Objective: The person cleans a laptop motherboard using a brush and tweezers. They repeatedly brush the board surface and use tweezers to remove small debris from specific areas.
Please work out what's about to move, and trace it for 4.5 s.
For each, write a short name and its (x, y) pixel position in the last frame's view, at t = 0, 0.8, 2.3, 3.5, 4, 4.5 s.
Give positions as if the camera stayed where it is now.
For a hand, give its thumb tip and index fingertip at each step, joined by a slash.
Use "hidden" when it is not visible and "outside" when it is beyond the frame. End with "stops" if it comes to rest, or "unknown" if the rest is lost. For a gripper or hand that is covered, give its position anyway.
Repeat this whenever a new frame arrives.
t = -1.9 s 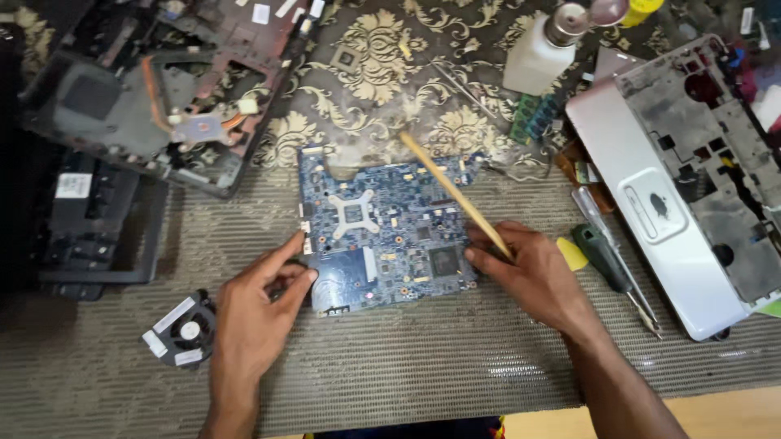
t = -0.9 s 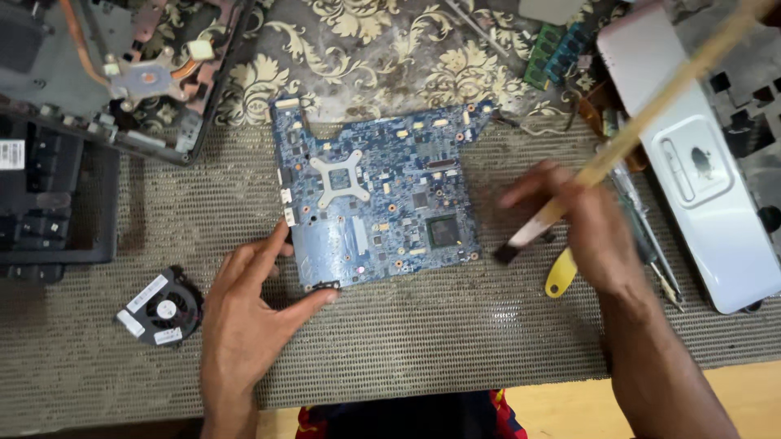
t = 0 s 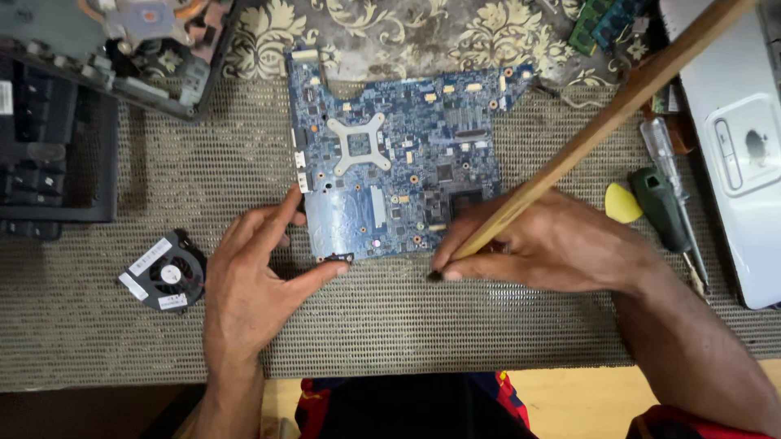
long wooden-handled brush: (586, 143) (603, 276) (560, 271) (561, 253) (540, 305) (551, 182)
right hand: (456, 280)/(435, 269) (459, 251)/(450, 245) (398, 224)/(401, 229) (402, 279)/(397, 282) (359, 260)/(362, 264) (397, 266)/(385, 256)

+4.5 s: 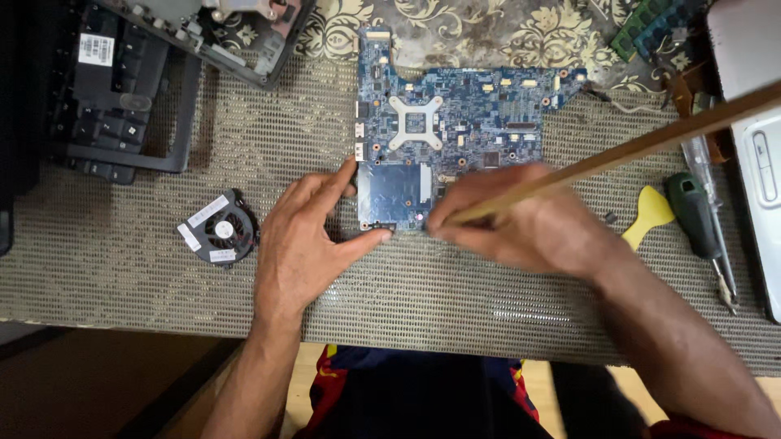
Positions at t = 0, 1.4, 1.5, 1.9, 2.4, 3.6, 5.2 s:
long wooden-handled brush: (604, 160) (621, 235) (574, 281) (607, 201) outside hidden (627, 113)
right hand: (447, 232)/(436, 222) (471, 161)/(469, 176) (462, 240)/(456, 246) (474, 172)/(463, 188) (597, 143)/(569, 138) outside (475, 201)/(464, 191)

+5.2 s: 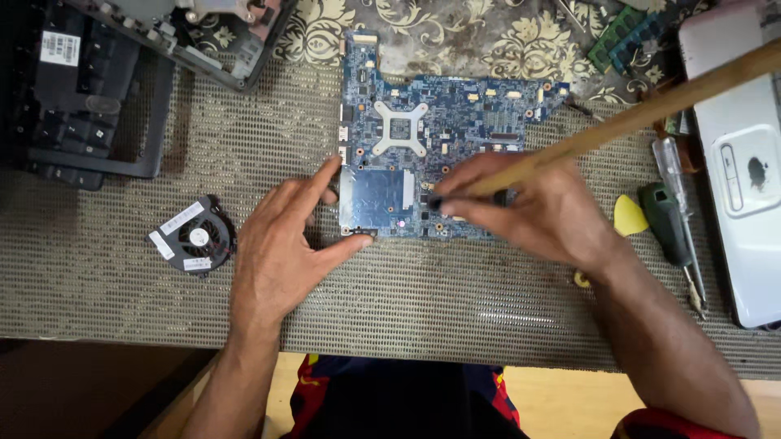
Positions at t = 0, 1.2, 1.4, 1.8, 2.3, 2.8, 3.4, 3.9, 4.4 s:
blue laptop motherboard: (433, 154) (438, 126) stops
long wooden-handled brush: (604, 132) (692, 73) (694, 65) (614, 178) (624, 185) (513, 210) (604, 102) (585, 128) (596, 182)
left hand: (368, 242)/(336, 158) (372, 215)/(335, 133) (373, 211)/(337, 128) stops
right hand: (455, 214)/(444, 205) (531, 131)/(538, 128) (531, 120)/(536, 107) (461, 164)/(457, 167) (451, 164)/(450, 169) (428, 194)/(425, 201) (452, 194)/(435, 184) (477, 188)/(429, 194) (428, 194)/(428, 188)

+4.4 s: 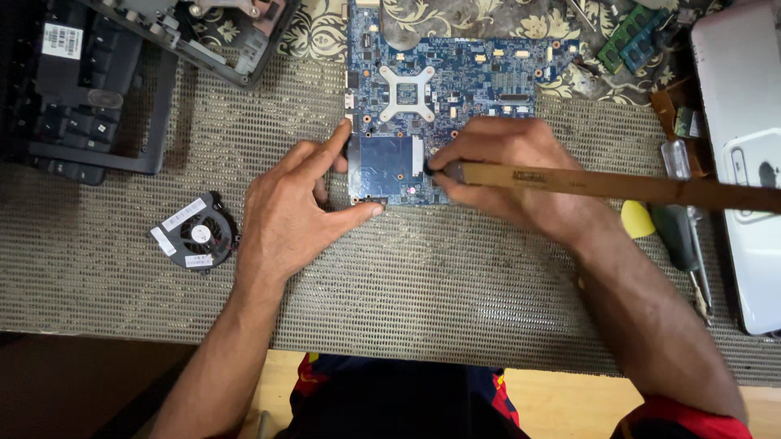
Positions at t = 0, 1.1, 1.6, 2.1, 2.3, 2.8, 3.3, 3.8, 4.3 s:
long wooden-handled brush: (604, 184) (597, 174) (525, 112) (531, 121) (565, 111) (592, 147) (601, 149) (613, 152) (472, 186)
right hand: (432, 193)/(432, 188) (467, 161)/(436, 202) (393, 201)/(391, 194) (427, 180)/(415, 197) (435, 180)/(430, 177) (428, 181)/(425, 185) (450, 153)/(455, 152) (443, 172)/(442, 174) (442, 202)/(436, 205)

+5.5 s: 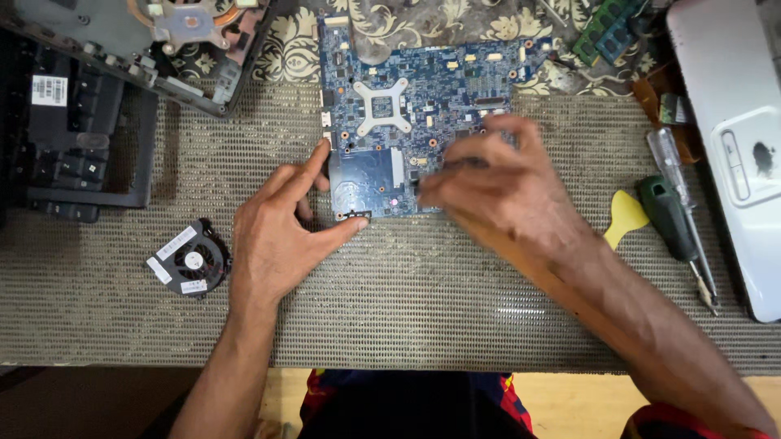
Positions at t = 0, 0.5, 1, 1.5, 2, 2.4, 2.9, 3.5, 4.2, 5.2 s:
long wooden-handled brush: (537, 262) (601, 249) (628, 172) (633, 193) (668, 113) (658, 155) (639, 226) (465, 210) (427, 304) (419, 267)
right hand: (430, 194)/(427, 197) (431, 172)/(426, 171) (446, 210)/(447, 202) (439, 220)/(434, 227) (483, 189)/(486, 203) (473, 192)/(473, 179) (458, 202)/(459, 207) (488, 190)/(462, 186) (500, 177)/(477, 186) (499, 177)/(477, 188)

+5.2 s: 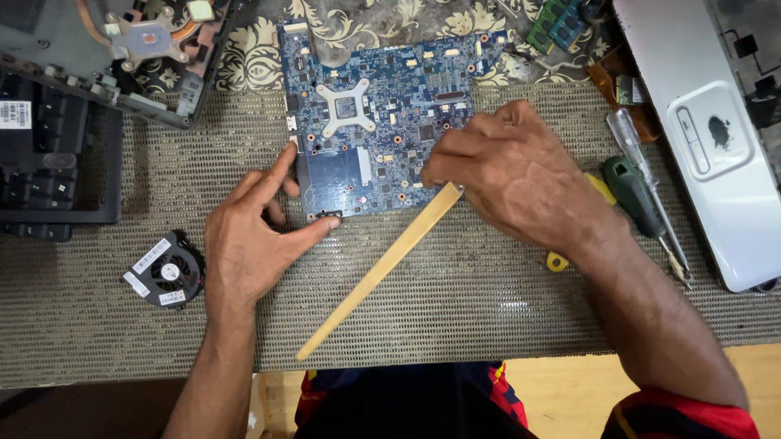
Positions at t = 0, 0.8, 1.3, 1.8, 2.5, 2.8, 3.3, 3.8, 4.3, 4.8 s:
long wooden-handled brush: (388, 262) (387, 182) (371, 194) (360, 201) (350, 165) (359, 179) (367, 144) (355, 205) (355, 195) (350, 209)
right hand: (459, 168)/(438, 180) (469, 151)/(455, 152) (464, 190)/(453, 182) (443, 188)/(422, 174) (422, 174)/(425, 170) (420, 189)/(423, 168) (438, 163)/(440, 156) (444, 191)/(423, 183) (439, 177)/(422, 184) (440, 184)/(424, 185)

